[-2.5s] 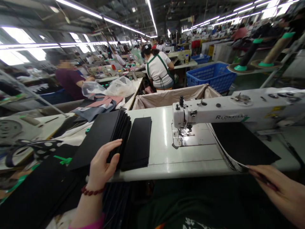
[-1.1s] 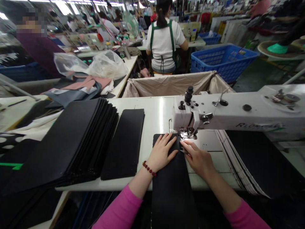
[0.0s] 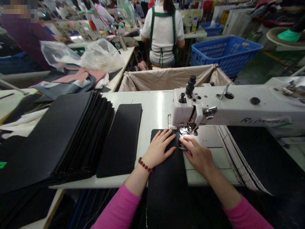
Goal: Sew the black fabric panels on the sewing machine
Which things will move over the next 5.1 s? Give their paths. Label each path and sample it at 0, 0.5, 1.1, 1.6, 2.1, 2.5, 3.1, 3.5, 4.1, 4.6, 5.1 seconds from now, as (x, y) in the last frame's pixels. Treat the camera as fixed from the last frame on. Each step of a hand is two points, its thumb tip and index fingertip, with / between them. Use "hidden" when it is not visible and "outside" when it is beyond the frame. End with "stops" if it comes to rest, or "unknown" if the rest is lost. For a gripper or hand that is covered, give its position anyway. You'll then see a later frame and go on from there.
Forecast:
black fabric panel: (167, 173) (168, 162) (167, 147) (165, 133) (165, 124) (163, 117) (163, 111) (164, 110) (163, 110) (162, 110) (159, 117)
left hand: (175, 148)/(177, 136) (172, 146)/(177, 139) (170, 145)/(176, 138) (169, 144)/(175, 138) (169, 144)/(175, 138) (169, 144)/(175, 137) (170, 142)/(174, 133) (170, 142)/(174, 132) (170, 142)/(173, 130) (170, 142)/(169, 128) (172, 146)/(171, 139)

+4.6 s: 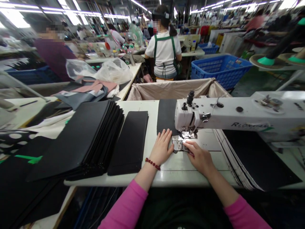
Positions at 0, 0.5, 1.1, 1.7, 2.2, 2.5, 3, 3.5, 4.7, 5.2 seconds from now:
black fabric panel: (167, 116) (164, 122) (168, 168) (170, 160) (180, 159) (182, 162) (183, 161) (185, 161) (180, 221) outside
thread snips: (187, 151) (187, 149) (186, 159) (216, 185) (234, 193) (242, 198) (224, 187) (230, 188) (242, 183) (210, 159)
left hand: (173, 145)/(173, 132) (175, 147)/(174, 142) (168, 214)/(173, 218) (131, 167)/(141, 170) (213, 191)/(214, 168) (214, 187)/(214, 177) (217, 183)/(216, 185) (197, 192)/(197, 173) (116, 196)/(125, 177) (5, 164)/(38, 147)
right hand: (191, 152)/(184, 144) (191, 152)/(185, 145) (190, 162)/(181, 153) (218, 188)/(209, 176) (229, 190)/(225, 187) (237, 197)/(236, 194) (226, 191)/(226, 195) (224, 187)/(224, 179) (231, 187)/(228, 181) (208, 166)/(210, 156)

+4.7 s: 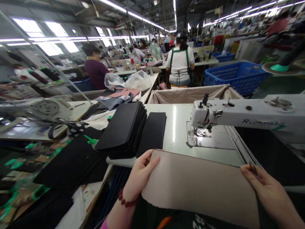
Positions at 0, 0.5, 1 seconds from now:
black fabric panel: (198, 186) (91, 86) (119, 123)
thread snips: (253, 170) (224, 155) (222, 150)
left hand: (155, 157)/(157, 151) (106, 128)/(115, 123) (127, 147)/(129, 132)
right hand: (242, 172)/(240, 170) (222, 160)/(224, 153) (221, 154)/(222, 146)

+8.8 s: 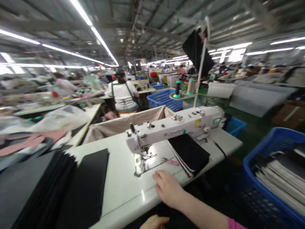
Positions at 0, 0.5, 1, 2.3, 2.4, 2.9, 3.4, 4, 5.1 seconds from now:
black fabric panel: (189, 152) (189, 152) (189, 152) (154, 195) (144, 202) (130, 208) (138, 200) (138, 200) (137, 198)
thread snips: (171, 162) (174, 168) (178, 176) hidden hidden (145, 171) (147, 171) stops
right hand: (156, 186)/(152, 178) (168, 163)/(166, 164) (177, 172)/(171, 172) outside (152, 212)/(146, 208) (148, 171)/(141, 164) (149, 170)/(143, 163) stops

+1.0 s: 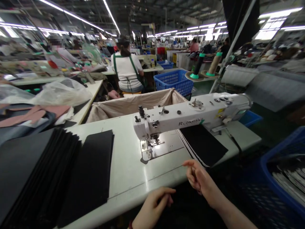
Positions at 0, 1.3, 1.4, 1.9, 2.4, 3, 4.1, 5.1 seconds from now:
black fabric panel: (203, 144) (165, 188) (152, 192) (137, 194) (145, 186) (144, 185) (143, 183) (140, 163)
thread snips: (193, 172) hidden hidden (152, 158) (154, 158) stops
left hand: (169, 194)/(175, 192) (160, 174)/(152, 154) (144, 177)/(138, 160) (138, 179)/(143, 166) (151, 165)/(148, 150) unknown
right hand: (194, 169)/(185, 166) outside (163, 207)/(156, 201) (155, 158)/(148, 150) (156, 157)/(150, 149) stops

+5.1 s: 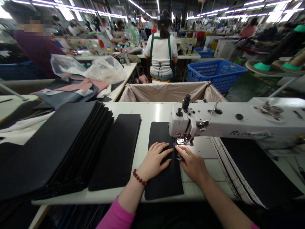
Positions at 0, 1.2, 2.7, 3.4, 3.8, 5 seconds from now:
black fabric panel: (163, 156) (161, 132) hidden (161, 122) (162, 158) (156, 180)
thread snips: (180, 159) (180, 159) (180, 158) (180, 157) (182, 158) (212, 208)
right hand: (184, 159)/(176, 147) (185, 159)/(177, 147) (184, 158)/(177, 148) (184, 159)/(177, 149) (187, 161)/(177, 152) (212, 213)/(212, 216)

